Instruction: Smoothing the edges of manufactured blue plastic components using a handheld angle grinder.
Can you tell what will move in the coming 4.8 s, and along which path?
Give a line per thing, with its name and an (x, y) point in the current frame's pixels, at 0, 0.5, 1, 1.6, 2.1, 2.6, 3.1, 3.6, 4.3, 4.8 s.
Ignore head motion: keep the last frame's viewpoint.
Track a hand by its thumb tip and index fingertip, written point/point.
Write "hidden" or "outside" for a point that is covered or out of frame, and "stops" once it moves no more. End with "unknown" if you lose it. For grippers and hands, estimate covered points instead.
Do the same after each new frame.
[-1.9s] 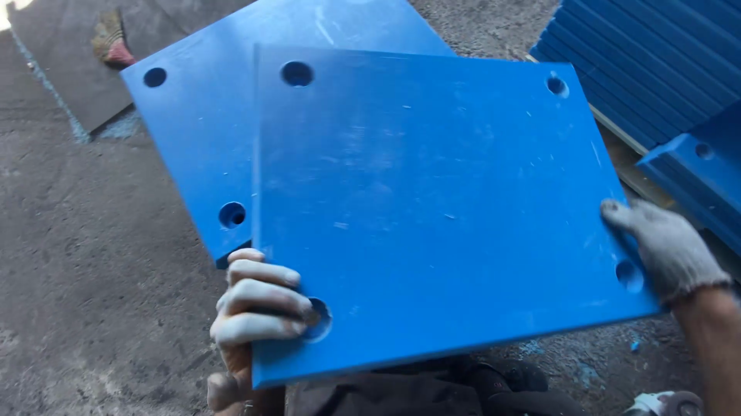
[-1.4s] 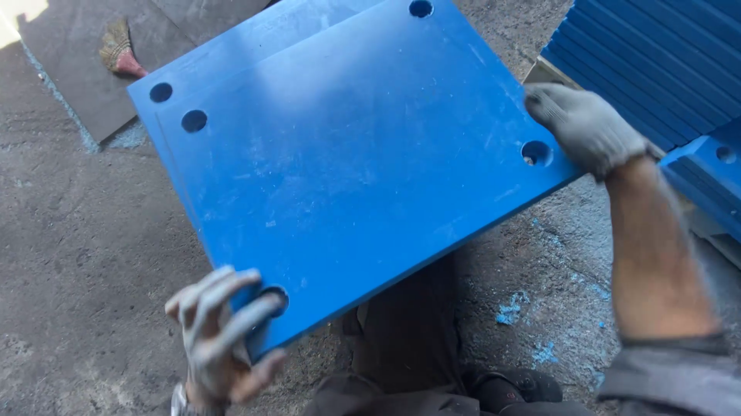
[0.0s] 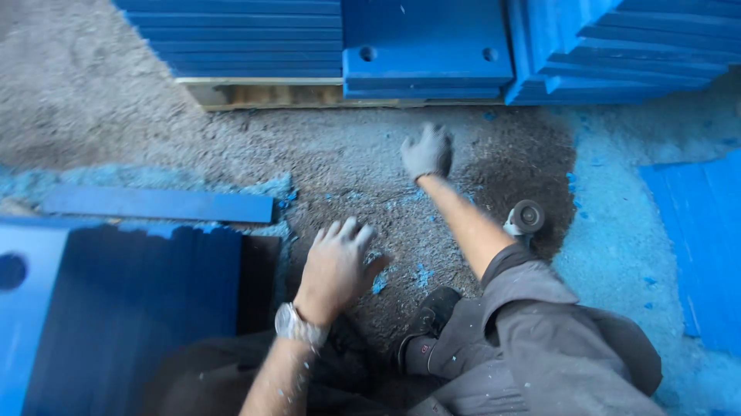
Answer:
blue plastic plate with corner holes: (425, 35) (415, 33) (420, 82) (405, 180) (391, 230) (369, 228) (369, 226) (366, 207) (404, 191) (439, 200)
left hand: (391, 265)/(371, 239) (392, 289)/(379, 261) (396, 292)/(384, 267) (412, 228)/(428, 234) (398, 234)/(404, 225) (390, 238)/(391, 231) (239, 250)/(245, 209) (238, 226)/(250, 186) (328, 211)/(324, 183) (461, 239)/(450, 185)
right hand: (407, 139)/(422, 131) (443, 85)/(470, 46) (470, 156)/(470, 110) (497, 295)/(469, 234) (511, 300)/(461, 254) (476, 271)/(435, 235) (262, 244)/(275, 229) (399, 239)/(415, 201) (470, 207)/(485, 171) (490, 205)/(521, 180)

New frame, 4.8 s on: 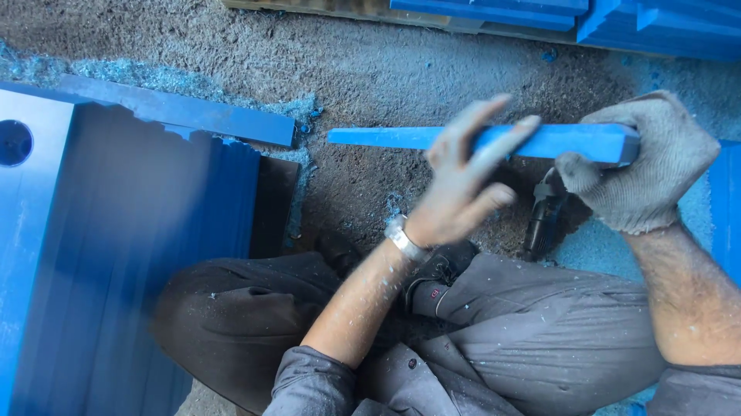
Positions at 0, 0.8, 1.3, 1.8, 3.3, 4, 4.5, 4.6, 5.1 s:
blue plastic plate with corner holes: (492, 141) (524, 136) (450, 123) (456, 118) (387, 126) (416, 149) (461, 128) (466, 115) (463, 86)
left hand: (511, 188)/(512, 123) (319, 117)/(321, 114) (310, 101)/(300, 97) (289, 112)/(295, 91) (517, 152)/(512, 155) (253, 96)/(239, 68) (306, 105)/(315, 103) (327, 100)/(317, 87) (355, 79)/(298, 47)
right hand: (548, 156)/(590, 132) (675, 121)/(652, 131) (615, 96)/(581, 114) (360, 107)/(387, 86) (559, 107)/(518, 115) (589, 142)/(555, 145) (643, 103)/(616, 106) (647, 74)/(632, 85) (604, 159)/(612, 160)

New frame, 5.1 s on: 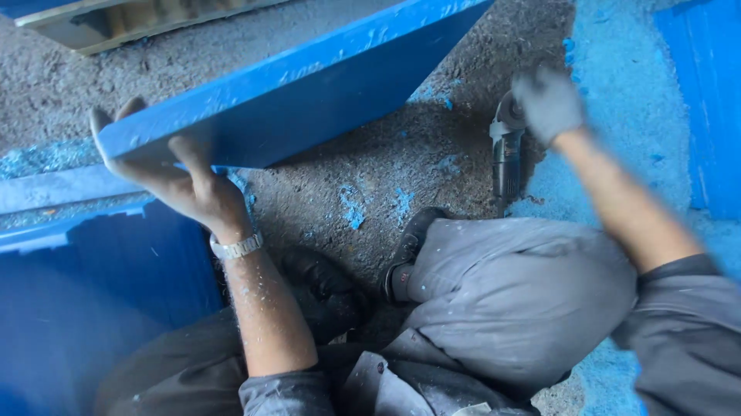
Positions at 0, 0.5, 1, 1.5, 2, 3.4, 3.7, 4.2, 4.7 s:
blue plastic plate with corner holes: (313, 95) (319, 113) (307, 117) (306, 117) (308, 135) (310, 140) (305, 135) (307, 132) (311, 129)
corded angle grinder: (506, 144) (505, 142) (576, 125) (721, 142) (579, 178) (514, 183) (518, 194) (415, 199) (394, 203)
left hand: (180, 143)/(105, 134) (156, 186)/(135, 152) (151, 183)/(136, 156) (161, 164)/(149, 152) (140, 157)/(142, 156) (133, 158)/(135, 153) (136, 155)/(134, 148) (140, 153)/(141, 148) (203, 156)/(145, 137)
right hand: (517, 96)/(528, 92) (486, 155)/(506, 153) (587, 142)/(553, 128) (726, 184)/(629, 128) (581, 230)/(558, 174) (503, 234)/(495, 174) (514, 244)/(498, 180) (419, 246)/(406, 195) (402, 244)/(389, 193)

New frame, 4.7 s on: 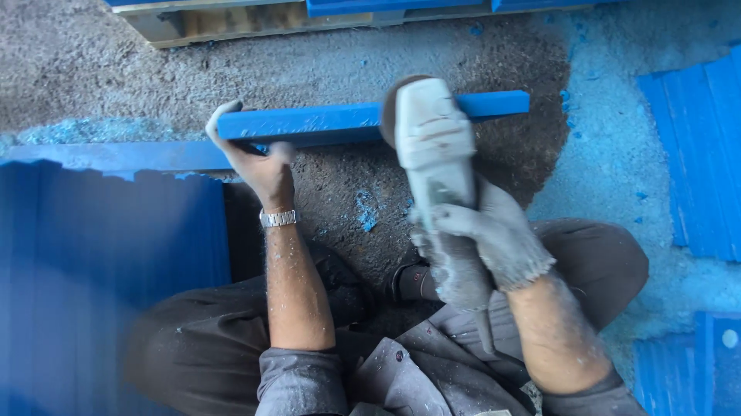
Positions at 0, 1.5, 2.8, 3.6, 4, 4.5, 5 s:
blue plastic plate with corner holes: (370, 121) (364, 117) (374, 124) (384, 125) (422, 117) (482, 96) (334, 109)
corded angle grinder: (442, 185) (409, 182) (400, 203) (606, 192) (674, 184) (678, 201) (676, 198)
left hand: (281, 129)/(232, 108) (314, 135)/(250, 111) (323, 141)/(256, 114) (312, 142)/(250, 120) (351, 137)/(289, 107) (434, 102)/(402, 64) (438, 77)/(414, 40)
right hand: (450, 214)/(436, 179) (404, 217)/(394, 184) (390, 225)/(381, 190) (646, 200)/(611, 177) (724, 194)/(656, 174) (729, 208)/(663, 193) (718, 214)/(654, 191)

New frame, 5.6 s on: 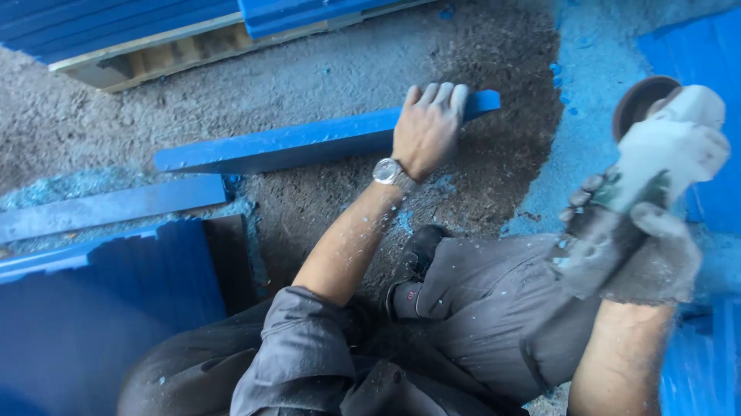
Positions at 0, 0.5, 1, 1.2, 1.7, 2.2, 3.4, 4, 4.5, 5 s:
blue plastic plate with corner holes: (324, 139) (324, 143) (329, 145) (320, 138) (322, 133) (322, 133) (308, 149) (307, 148) (288, 159) (293, 155)
corded angle grinder: (643, 183) (553, 195) (532, 172) (537, 142) (535, 127) (525, 124) (484, 146) (486, 143) (449, 155) (365, 185)
left hand: (452, 112)/(456, 95) (306, 158)/(252, 136) (278, 157)/(238, 148) (281, 153)/(240, 147) (280, 145)/(239, 140) (281, 146)/(238, 140) (280, 153)/(235, 143) (281, 156)/(235, 146) (249, 165)/(191, 159) (237, 173)/(177, 162)
right hand: (648, 215)/(615, 178) (550, 202)/(536, 183) (525, 175)/(513, 159) (534, 150)/(520, 132) (531, 128)/(518, 120) (514, 130)/(511, 120) (467, 148)/(464, 143) (471, 140)/(467, 137) (432, 158)/(431, 151) (354, 191)/(356, 176)

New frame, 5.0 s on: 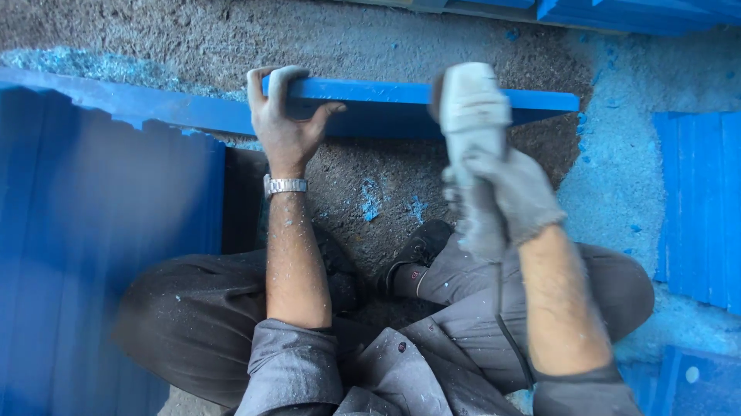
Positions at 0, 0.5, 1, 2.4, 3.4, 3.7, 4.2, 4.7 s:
blue plastic plate with corner holes: (411, 106) (420, 106) (424, 103) (428, 109) (410, 120) (423, 118) (426, 116) (415, 124)
corded angle grinder: (476, 156) (394, 139) (393, 145) (402, 164) (604, 167) (738, 179) (564, 193) (535, 185)
left hand: (348, 105)/(300, 72) (332, 108)/(261, 62) (330, 108)/(284, 85) (333, 110)/(286, 78) (327, 124)/(287, 94) (325, 121)/(290, 95) (284, 93)/(277, 81) (258, 105)/(277, 93)
right hand: (471, 157)/(462, 146) (388, 149)/(388, 133) (384, 155)/(382, 144) (385, 162)/(383, 150) (627, 149)/(579, 138) outside/(711, 162) (540, 214)/(573, 190) (505, 204)/(547, 186)

